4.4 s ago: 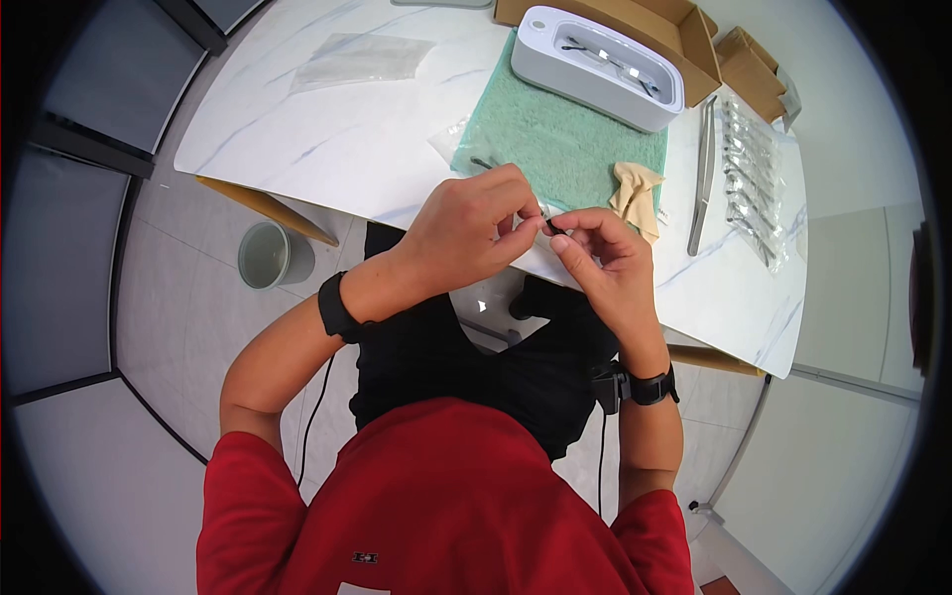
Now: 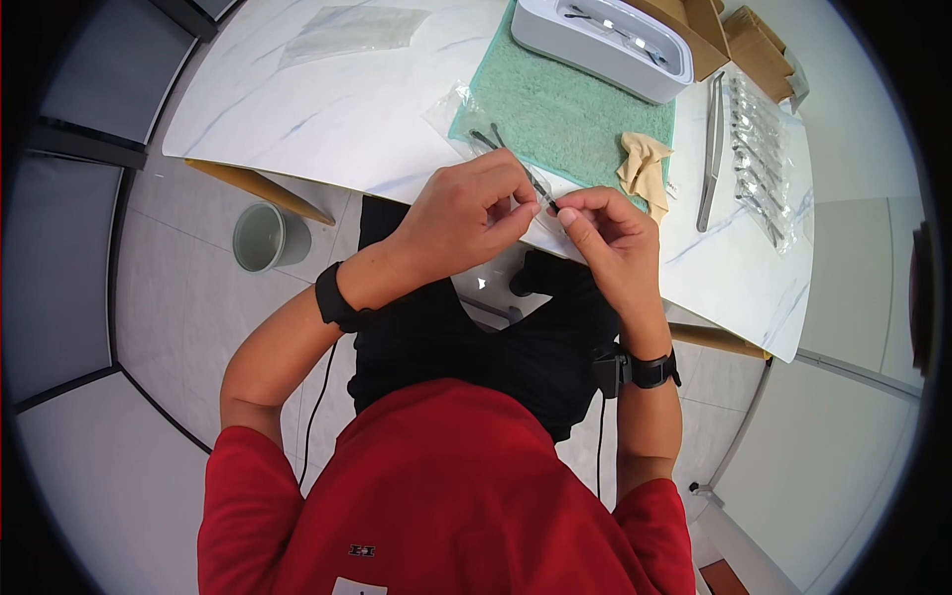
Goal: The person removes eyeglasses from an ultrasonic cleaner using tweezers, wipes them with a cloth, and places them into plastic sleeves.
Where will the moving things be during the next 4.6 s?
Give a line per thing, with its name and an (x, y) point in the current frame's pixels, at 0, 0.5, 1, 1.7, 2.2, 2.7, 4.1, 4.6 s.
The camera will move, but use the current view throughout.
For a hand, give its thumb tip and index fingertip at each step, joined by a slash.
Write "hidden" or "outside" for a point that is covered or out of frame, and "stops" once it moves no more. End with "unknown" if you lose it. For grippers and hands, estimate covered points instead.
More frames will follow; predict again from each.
black-framed eyeglasses: (530, 181) (530, 180) (531, 179) (538, 178) (549, 184) (556, 191) (572, 161) (593, 163)
clear plastic sleeve: (482, 138) (482, 139) (481, 140) (491, 137) (514, 140) (530, 142) (548, 120) (571, 120)

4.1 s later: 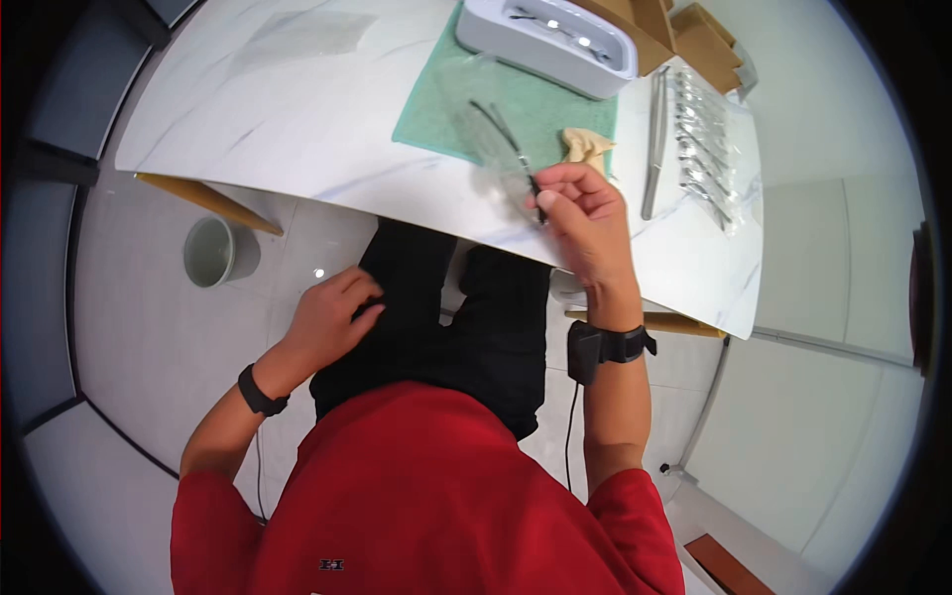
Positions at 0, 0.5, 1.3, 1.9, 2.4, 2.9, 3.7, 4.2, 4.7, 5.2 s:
black-framed eyeglasses: (513, 158) (535, 159) (534, 165) (532, 183) (536, 202) (535, 208) stops
clear plastic sleeve: (489, 119) (512, 118) (521, 148) (517, 170) (518, 188) (516, 194) hidden hidden hidden hidden
left hand: (373, 308)/(372, 299) (333, 364)/(336, 351) (327, 372)/(327, 363) (325, 341)/(318, 341) (334, 360)/(327, 360) (330, 373)/(326, 369) (329, 382)/(322, 374) (326, 352)/(324, 348) (336, 382)/(339, 371) (345, 388)/(343, 386)
right hand: (539, 198)/(538, 179) (557, 200)/(556, 178) (558, 206)/(549, 182) (547, 203)/(544, 188) stops

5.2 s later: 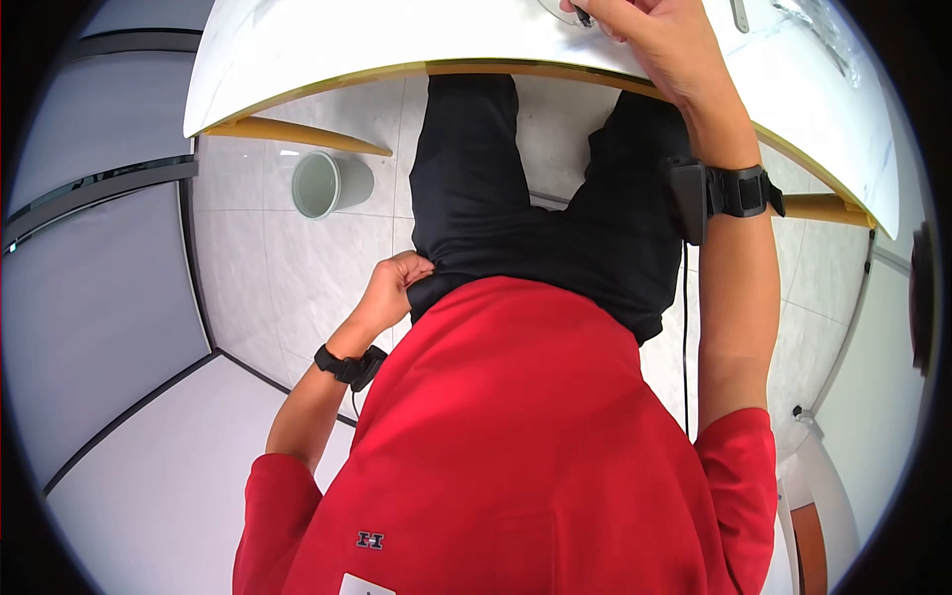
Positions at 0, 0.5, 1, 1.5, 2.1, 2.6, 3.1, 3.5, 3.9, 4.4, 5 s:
black-framed eyeglasses: (567, 10) (577, 16) (582, 15) (592, 17) (610, 23) (609, 23) (608, 24) outside outside outside outside
left hand: (431, 277)/(430, 275) (419, 259)/(411, 260) (423, 256)/(413, 255) (417, 262)/(406, 259) (423, 237)/(415, 234) (431, 258)/(420, 251) (423, 233)/(416, 228) (394, 227)/(399, 225) (430, 144)/(416, 93) (427, 124)/(426, 101) (421, 110)/(416, 89)

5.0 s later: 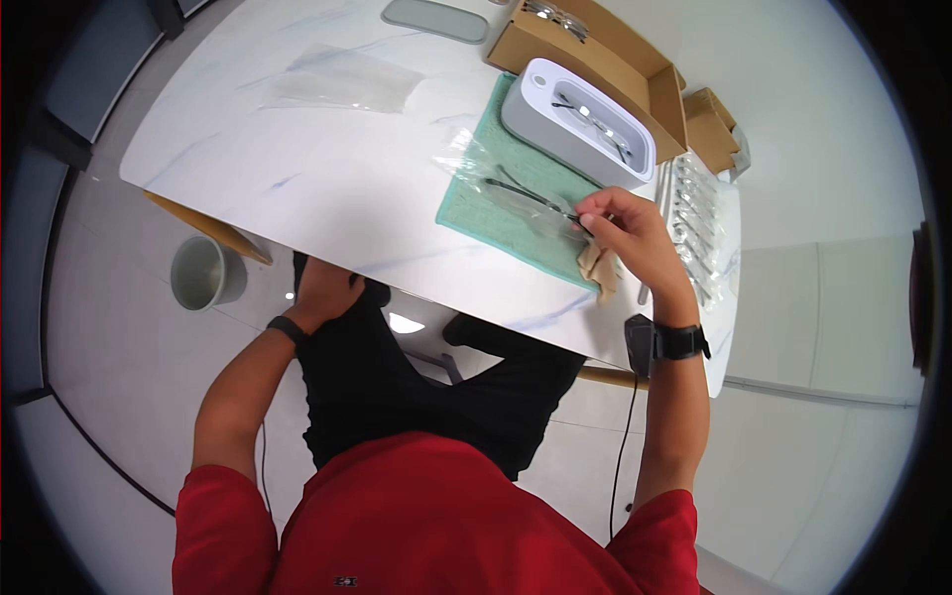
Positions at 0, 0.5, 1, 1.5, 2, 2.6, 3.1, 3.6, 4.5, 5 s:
black-framed eyeglasses: (534, 202) (533, 190) (540, 196) (545, 174) (511, 212) (534, 210) (538, 214) (529, 220) (530, 216) (522, 211)
clear plastic sleeve: (497, 181) (494, 175) (496, 174) (504, 147) (461, 165) (506, 184) (513, 180) (508, 192) (522, 198) (513, 203)
left hand: (361, 279)/(363, 255) (359, 280)/(356, 254) (372, 288)/(371, 260) (433, 377)/(431, 361) (517, 229)/(528, 210) (526, 233)/(554, 237) (539, 239)/(560, 250) (542, 242)/(559, 237) (553, 277)/(574, 273) (539, 270)/(563, 266)
right hand: (586, 219)/(579, 213) (579, 214)/(578, 197) (581, 224)/(574, 198) (585, 218)/(586, 206) (554, 280)/(565, 259) (556, 292)/(573, 277) (561, 297)/(579, 278) (551, 304)/(570, 286) (546, 298)/(564, 269) (552, 291)/(559, 279)

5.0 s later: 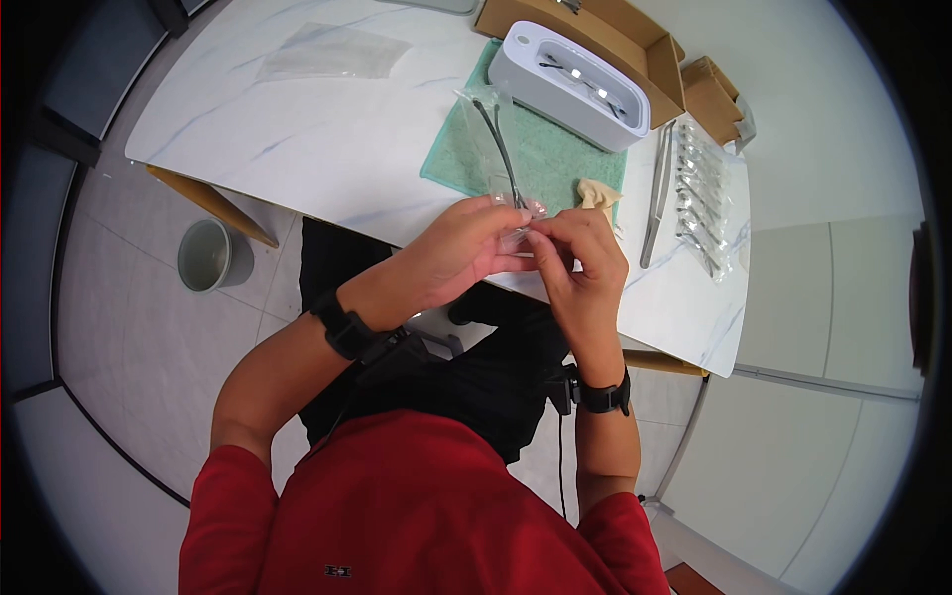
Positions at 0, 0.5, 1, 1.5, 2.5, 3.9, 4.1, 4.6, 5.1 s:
right hand: (535, 237)/(541, 222) (525, 232)/(540, 200) (526, 228)/(541, 196) (528, 233)/(541, 199) (525, 237)/(533, 207) stops

